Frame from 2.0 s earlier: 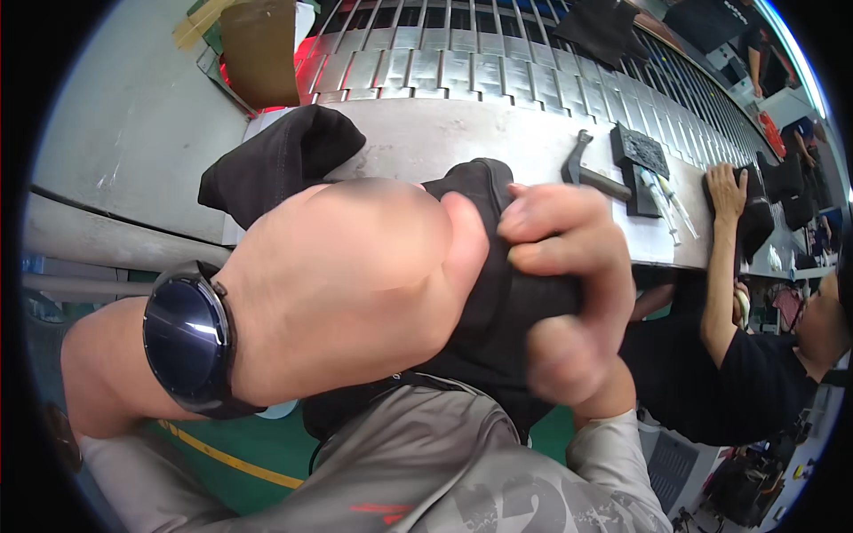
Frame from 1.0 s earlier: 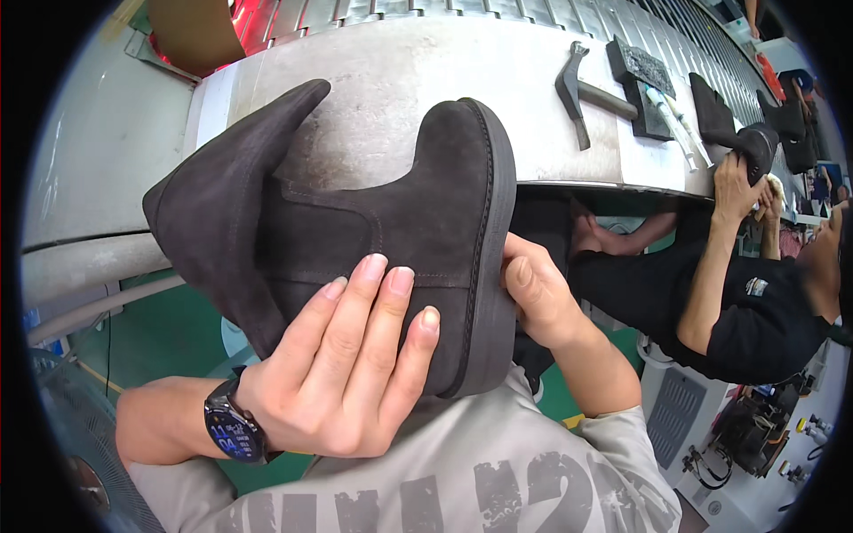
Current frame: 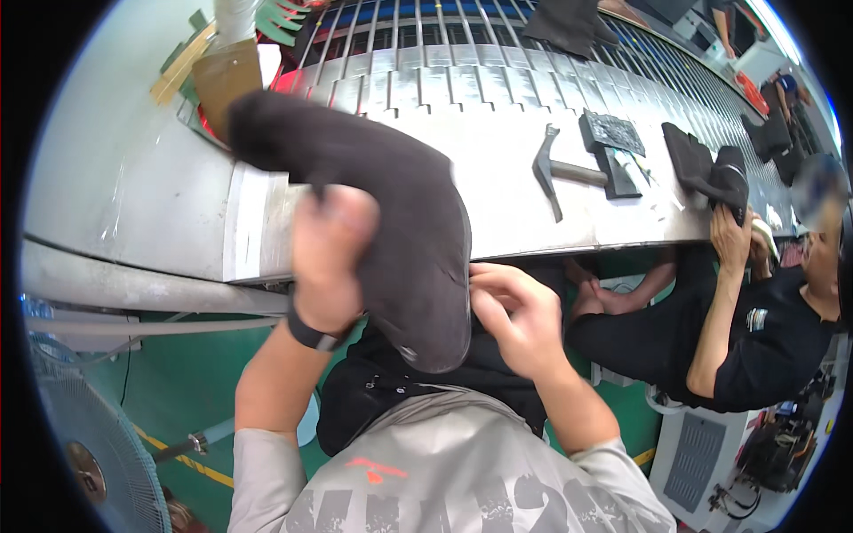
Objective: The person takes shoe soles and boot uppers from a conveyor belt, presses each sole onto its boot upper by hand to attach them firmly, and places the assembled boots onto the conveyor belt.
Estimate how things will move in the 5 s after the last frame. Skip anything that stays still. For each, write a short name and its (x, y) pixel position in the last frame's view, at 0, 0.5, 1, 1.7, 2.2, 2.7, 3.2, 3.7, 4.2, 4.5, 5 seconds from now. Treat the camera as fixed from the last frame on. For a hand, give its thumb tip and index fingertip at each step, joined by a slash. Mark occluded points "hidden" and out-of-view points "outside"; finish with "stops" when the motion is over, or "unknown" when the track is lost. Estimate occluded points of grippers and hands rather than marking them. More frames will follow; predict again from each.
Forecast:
tall black suede boot: (400, 227) (468, 343) (446, 333) (436, 333) (427, 331) (438, 328) (442, 338) (438, 333) (435, 337) (440, 334) (475, 287)
left hand: (347, 211)/(377, 173) (458, 303)/(437, 247) (440, 225)/(449, 185) (442, 244)/(430, 168) (456, 232)/(454, 196) (472, 241)/(471, 221) (483, 249)/(483, 221) (477, 267)/(476, 228) (479, 288)/(478, 240) (479, 266)/(479, 229) (441, 161)/(418, 157)
right hand: (472, 306)/(475, 264) (441, 343)/(466, 303) (461, 341)/(464, 309) (453, 354)/(447, 327) (511, 267)/(498, 279) (507, 237)/(482, 283) (485, 242)/(505, 276) (489, 200)/(494, 264) (483, 214)/(505, 271) (476, 214)/(486, 260) (478, 338)/(496, 279)

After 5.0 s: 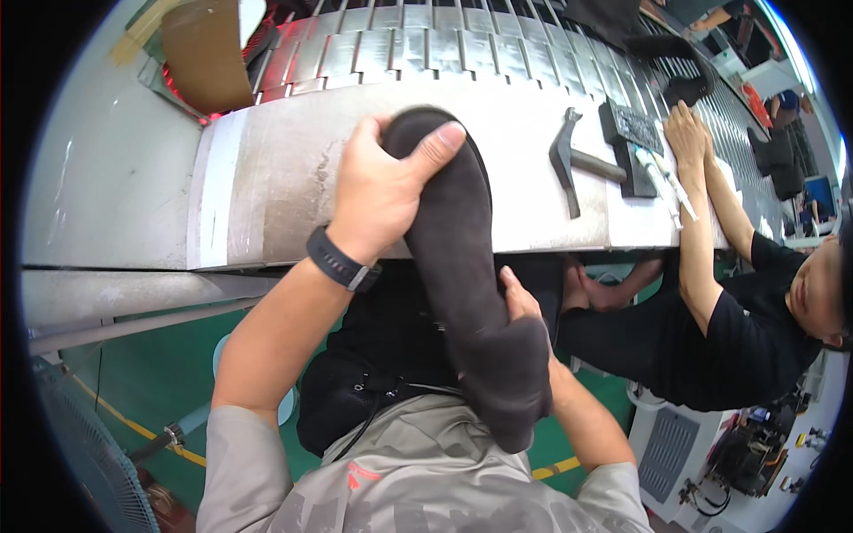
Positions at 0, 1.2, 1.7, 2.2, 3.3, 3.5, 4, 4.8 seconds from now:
tall black suede boot: (469, 280) outside (522, 12) (553, 21) stops
left hand: (457, 138)/(423, 131) (358, 207)/(347, 175) (375, 229)/(366, 206) (368, 221)/(360, 207) (346, 217)/(343, 211) (325, 221)/(325, 212) (292, 253)/(289, 240) (343, 282)/(342, 278)
right hand: (470, 335)/(494, 273) (529, 10)/outside (496, 14)/(519, 2) (464, 94)/(470, 99) (408, 293)/(416, 276) (390, 304)/(392, 292) (370, 332)/(363, 323) (383, 299)/(385, 295)

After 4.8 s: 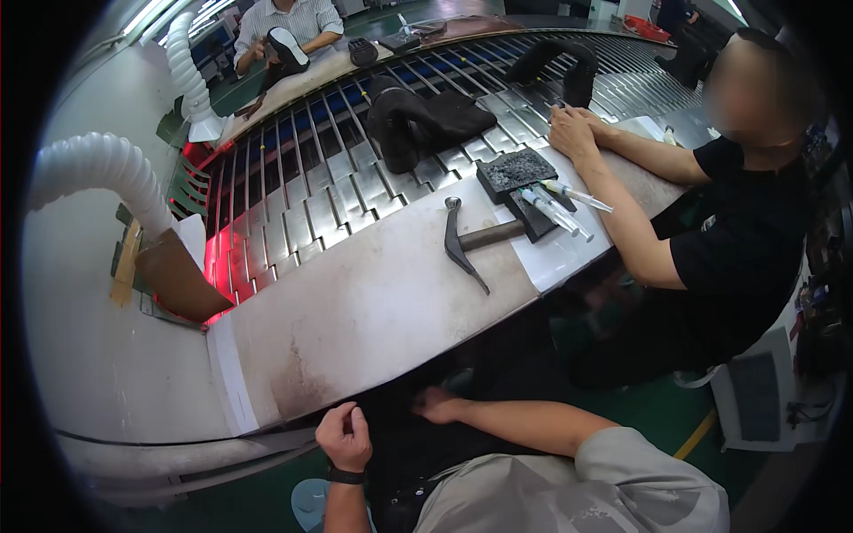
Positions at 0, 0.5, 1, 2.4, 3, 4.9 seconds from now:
left hand: (358, 404)/(356, 402) (383, 408)/(376, 404) (380, 410)/(375, 407) (364, 416)/(360, 414) (367, 416)/(363, 415) (370, 423)/(366, 420)

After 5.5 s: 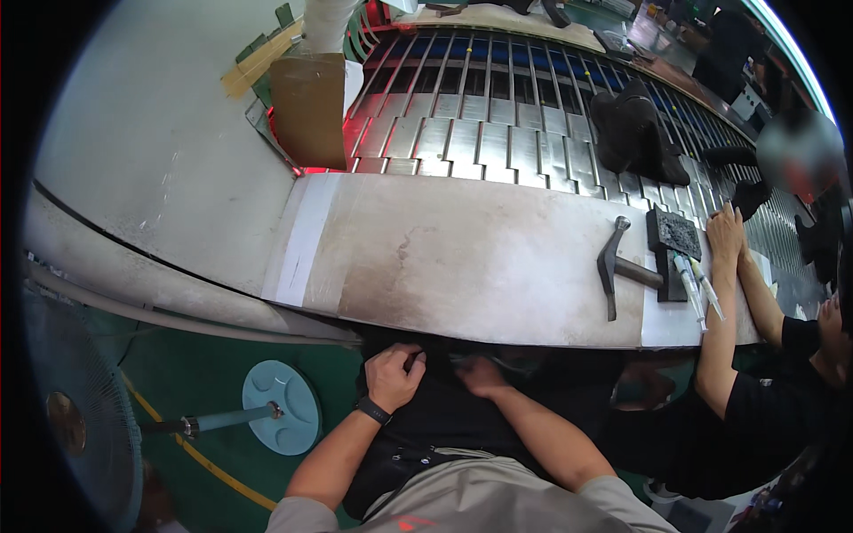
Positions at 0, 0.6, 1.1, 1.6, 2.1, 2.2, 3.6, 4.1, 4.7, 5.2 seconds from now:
left hand: (421, 351)/(418, 347) (418, 346)/(413, 342) (469, 396)/(469, 381) (483, 417)/(489, 404) (429, 345)/(426, 322) (393, 273)/(386, 260) (370, 265)/(365, 263) (356, 258)/(351, 255) (363, 257)/(358, 255) (370, 265)/(364, 263)
right hand: (455, 369)/(458, 368) (451, 366)/(452, 364) (454, 385)/(454, 360) (424, 445)/(414, 404) (472, 379)/(478, 372) (460, 384)/(468, 379) (444, 381)/(449, 379) (440, 382)/(447, 381) (430, 378)/(438, 374) (446, 383)/(447, 374)

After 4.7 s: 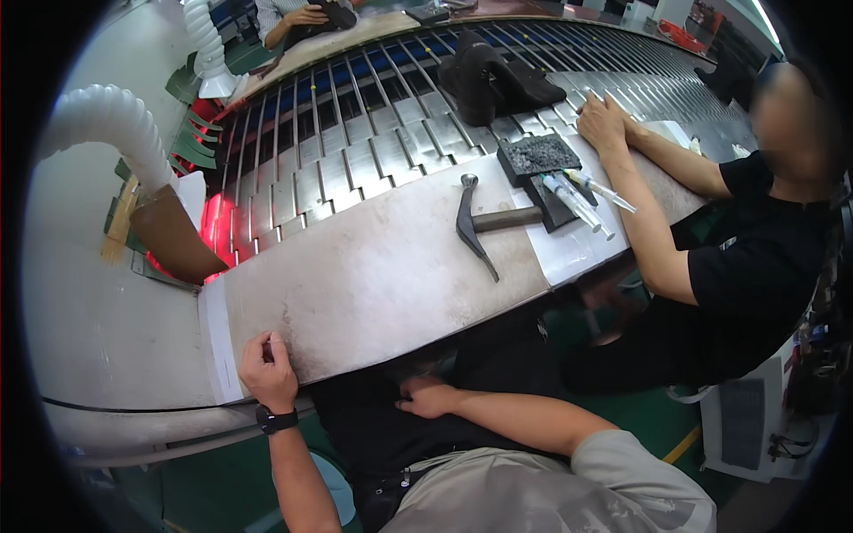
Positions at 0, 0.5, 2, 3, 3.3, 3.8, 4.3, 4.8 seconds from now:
right hand: (397, 403)/(406, 396) (418, 400)/(416, 392) (407, 392)/(418, 388) (412, 399)/(421, 394) (407, 399)/(415, 394) stops

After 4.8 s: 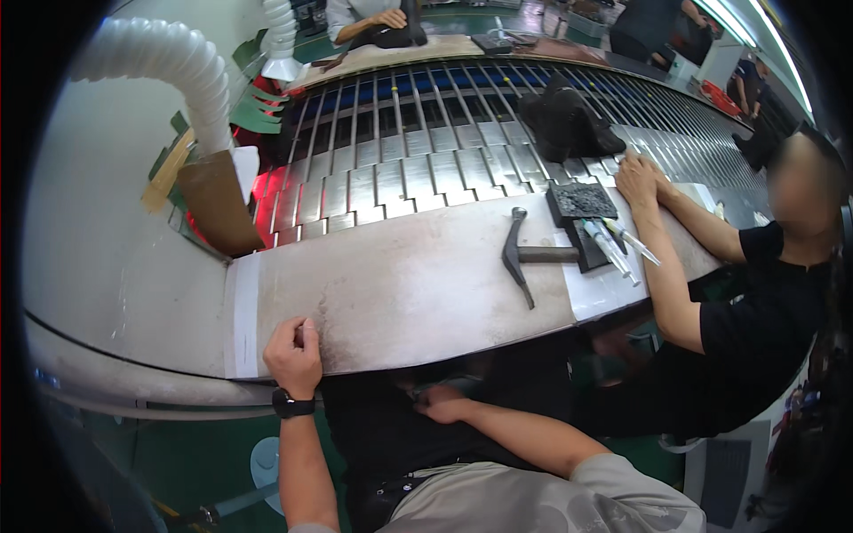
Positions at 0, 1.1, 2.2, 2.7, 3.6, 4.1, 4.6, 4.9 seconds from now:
black rubber shoe sole: hidden hidden hidden hidden (261, 201) (236, 210) (314, 193) (315, 178)
left hand: (307, 318)/(304, 317) (299, 325)/(296, 324) (297, 326)/(293, 325) (307, 326)/(303, 326) (315, 296)/(301, 288) (240, 222)/(230, 211) (338, 213)/(297, 198) (324, 179)/(299, 175)
right hand: (414, 405)/(422, 404) (410, 410)/(419, 409) (408, 413)/(416, 412) (427, 397)/(433, 394) (607, 135)/(609, 122) (604, 134)/(608, 121) (486, 337)/(485, 315) (495, 402)/(498, 383)

